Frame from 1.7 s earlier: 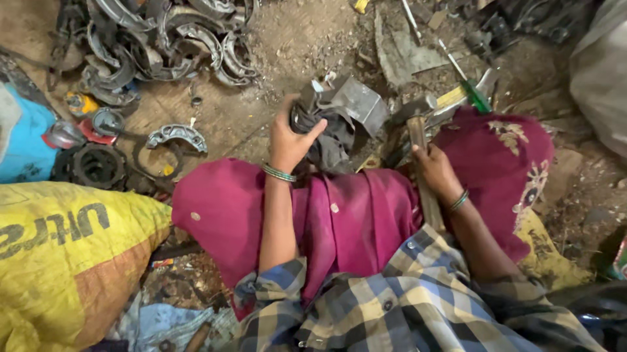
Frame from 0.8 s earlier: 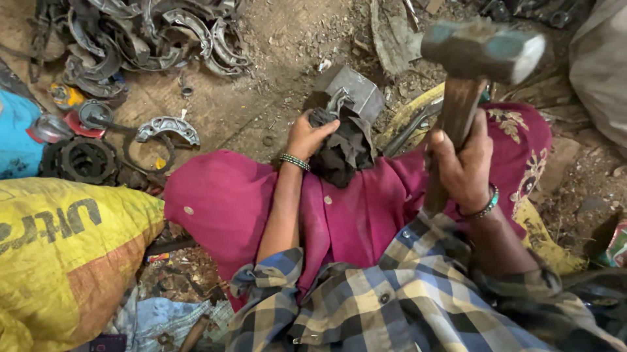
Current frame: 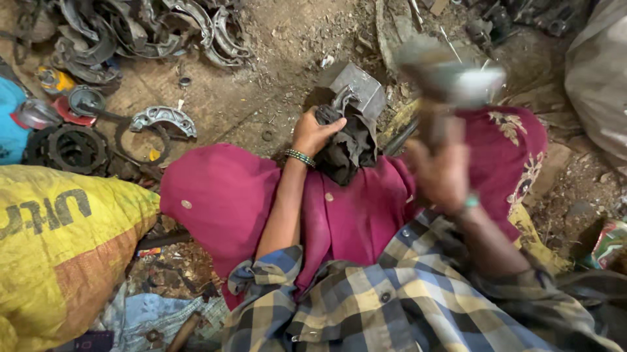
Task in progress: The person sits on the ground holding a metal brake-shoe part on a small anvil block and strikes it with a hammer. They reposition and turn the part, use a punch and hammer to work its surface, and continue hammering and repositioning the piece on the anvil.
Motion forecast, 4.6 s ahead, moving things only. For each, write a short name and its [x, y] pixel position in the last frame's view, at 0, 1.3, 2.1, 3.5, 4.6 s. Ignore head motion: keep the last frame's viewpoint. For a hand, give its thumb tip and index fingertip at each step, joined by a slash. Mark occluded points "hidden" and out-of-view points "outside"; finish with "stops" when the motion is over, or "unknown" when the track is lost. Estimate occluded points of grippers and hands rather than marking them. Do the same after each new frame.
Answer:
wooden-handled hammer: [439, 112] [471, 116] [385, 122] [398, 124] [410, 140]
curved metal brake shoe: [340, 101] [342, 99] [331, 99] [333, 98] [325, 90]
dark grey rag: [349, 147] [350, 145] [347, 140] [344, 136] [332, 138]
left hand: [344, 122]/[328, 116] [348, 120]/[330, 114] [342, 120]/[320, 110] [340, 116]/[320, 96] [332, 115]/[319, 97]
right hand: [410, 143]/[427, 129] [415, 139]/[428, 119] [382, 139]/[397, 126] [395, 140]/[409, 128] [407, 137]/[416, 141]

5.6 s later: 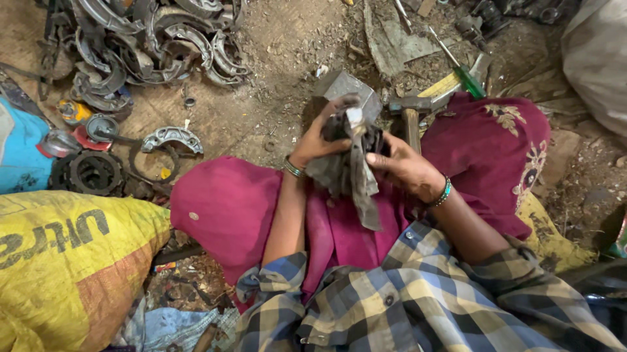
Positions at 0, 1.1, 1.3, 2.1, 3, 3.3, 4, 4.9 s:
wooden-handled hammer: [411, 132] [411, 132] [408, 145] [435, 111] [446, 74] [419, 113] [430, 116] [546, 102]
curved metal brake shoe: [353, 122] [337, 106] [319, 104] [334, 108] [336, 108] [339, 106] [336, 106] [336, 112]
dark grey rag: [350, 168] [353, 136] [329, 140] [333, 143] [333, 144] [337, 145] [337, 144] [337, 151]
left hand: [351, 140]/[351, 105] [346, 121]/[332, 109] [326, 121]/[311, 108] [336, 126]/[322, 109] [333, 127]/[324, 113] [336, 124]/[325, 111] [335, 122]/[322, 109] [337, 126]/[326, 117]
right hand: [367, 156]/[359, 135] [369, 162]/[363, 136] [398, 151]/[418, 121] [420, 138]/[434, 109] [422, 120]/[452, 73] [410, 140]/[424, 117] [419, 139]/[432, 116] [490, 134]/[506, 105]

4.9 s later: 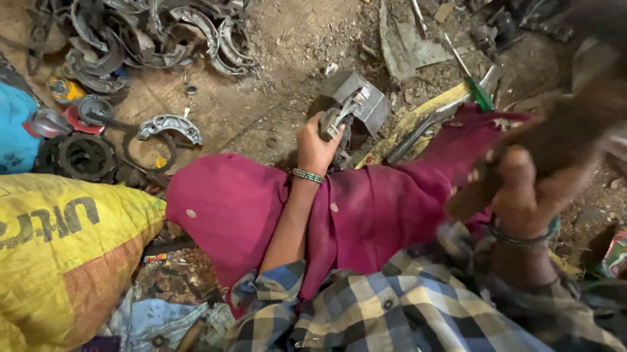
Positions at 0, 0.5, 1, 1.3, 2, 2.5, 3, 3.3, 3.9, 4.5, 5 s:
wooden-handled hammer: [568, 127] [455, 117] [398, 133] [500, 104] [480, 103] [419, 130] [407, 147] [409, 147] [421, 157] stops
curved metal brake shoe: [342, 111] [346, 105] [333, 102] [340, 104] [341, 105] [333, 108] [323, 108] [318, 109] [315, 114] [318, 110] [320, 108]
dark grey rag: [340, 152] [342, 147] [344, 148] [340, 147] [340, 146] [334, 148] [327, 143] [324, 147] [322, 151] [329, 146] [334, 139]
green-handled screwdriver: [469, 78] [469, 78] [469, 78] [469, 78] [469, 78] [469, 78] [469, 78] [469, 78] [470, 80] [481, 92] [410, 125]
left hand: [342, 126]/[331, 116] [345, 123]/[333, 109] [343, 121]/[329, 111] [343, 123]/[331, 110] [345, 121]/[336, 107] [340, 120]/[328, 106] [336, 120]/[321, 111] [329, 120]/[315, 114] [327, 123]/[313, 118] [331, 117]/[326, 112] [333, 113]/[329, 107]
right hand: [503, 151]/[522, 123] [438, 142]/[452, 125] [393, 141]/[408, 131] [475, 137]/[482, 119] [473, 131]/[463, 123] [409, 131]/[412, 127] [394, 145]/[398, 155] [381, 155]/[399, 150] [458, 109]/[473, 104] [480, 124]/[496, 116] [423, 155]/[425, 127]

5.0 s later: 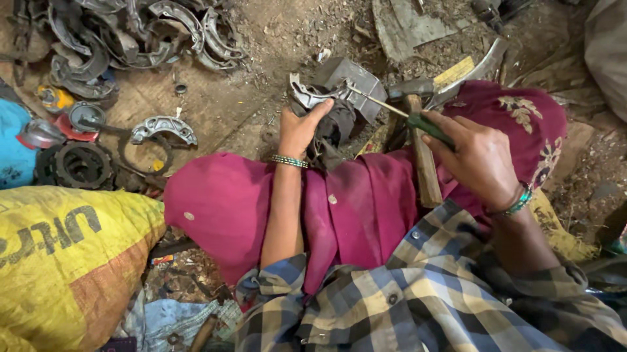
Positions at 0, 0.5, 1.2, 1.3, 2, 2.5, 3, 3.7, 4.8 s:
curved metal brake shoe: [315, 98] [315, 97] [314, 99] [312, 99] [311, 84] [316, 83] [325, 89] stops
dark grey rag: [332, 129] [332, 129] [332, 130] [330, 129] [335, 109] [336, 120] [339, 124] [337, 131] [335, 132]
green-handled screwdriver: [404, 114] [391, 106] [391, 100] [388, 109] [381, 123] [387, 118] [407, 110] [403, 122] [401, 126]
left hand: [330, 102]/[325, 96] [328, 102]/[325, 100] [322, 107]/[322, 102] [322, 106]/[322, 100] [321, 89]/[320, 83] [331, 93]/[320, 98] [336, 99]/[322, 105] [336, 102]/[322, 103] [335, 103]/[326, 100]
right hand: [424, 140]/[426, 111] [419, 134]/[411, 102] [404, 120]/[410, 103] [403, 133]/[410, 114] [394, 138]/[399, 122] [403, 136]/[405, 113] [427, 131]/[428, 107] [423, 140]/[424, 116] [414, 142]/[417, 120]

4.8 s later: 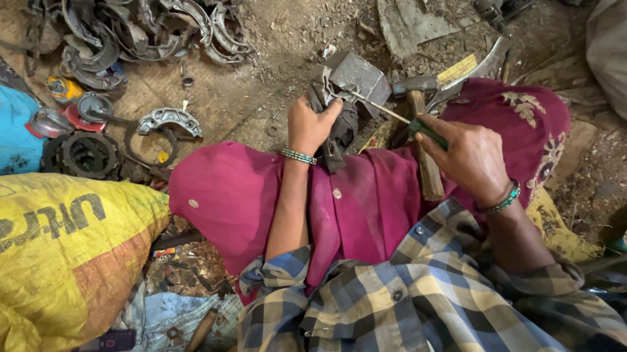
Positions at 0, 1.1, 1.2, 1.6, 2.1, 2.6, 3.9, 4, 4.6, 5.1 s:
curved metal brake shoe: [329, 91] [340, 67] [339, 66] [342, 73] [353, 53] [375, 26] [378, 30] [376, 29] [358, 53] [346, 68]
dark grey rag: [339, 129] [361, 102] [361, 101] [367, 110] [379, 93] [397, 71] hidden hidden hidden [366, 105]
green-handled screwdriver: [405, 120] [396, 114] [395, 115] [385, 105] [476, 54] [451, 63] stops
long dark-handled screwdriver: [121, 120] [121, 120] [121, 120] [121, 120] hidden hidden [193, 123] [189, 125] [252, 52] [403, 106]
left hand: [339, 101]/[331, 98] [351, 78]/[341, 85] [350, 77]/[341, 85] [361, 83]/[358, 92] [368, 64]/[358, 71] [391, 29]/[373, 62] [397, 14]/[380, 51] [399, 16]/[381, 53] [409, 23]/[388, 52] [364, 76]/[348, 74]
right hand: [418, 138]/[420, 116] [432, 123]/[437, 108] [431, 122]/[435, 107] [415, 122]/[421, 103] [489, 64]/[497, 48] [492, 50]/[491, 25] [207, 151]/[212, 145] [204, 153]/[208, 146] [251, 63]/[247, 59] [437, 133]/[427, 122]

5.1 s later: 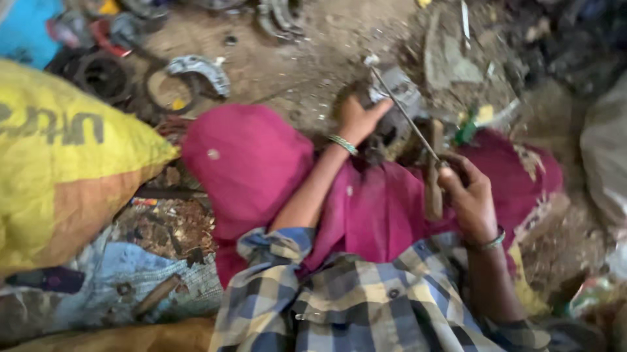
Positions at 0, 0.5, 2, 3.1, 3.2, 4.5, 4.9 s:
curved metal brake shoe: [377, 88] [341, 97] [349, 109] [356, 94] [356, 96] [357, 94] [349, 93]
dark grey rag: [384, 127] [348, 130] [352, 144] [355, 131] [356, 132] [360, 131] [358, 126]
long dark-handled screwdriver: [421, 137] [431, 156] [441, 144] [441, 140] [443, 139] [432, 139] [436, 109]
left hand: [392, 100]/[376, 95] [348, 105]/[348, 106] [353, 120]/[351, 119] [362, 107]/[363, 99] [361, 109]/[362, 100] [362, 106]/[360, 98] [355, 101]/[357, 100]
right hand: [447, 169]/[439, 158] [437, 191]/[444, 173] [448, 189]/[455, 169] [448, 176]/[455, 157] [452, 176]/[459, 157] [436, 162]/[439, 155] [438, 130]/[461, 138]

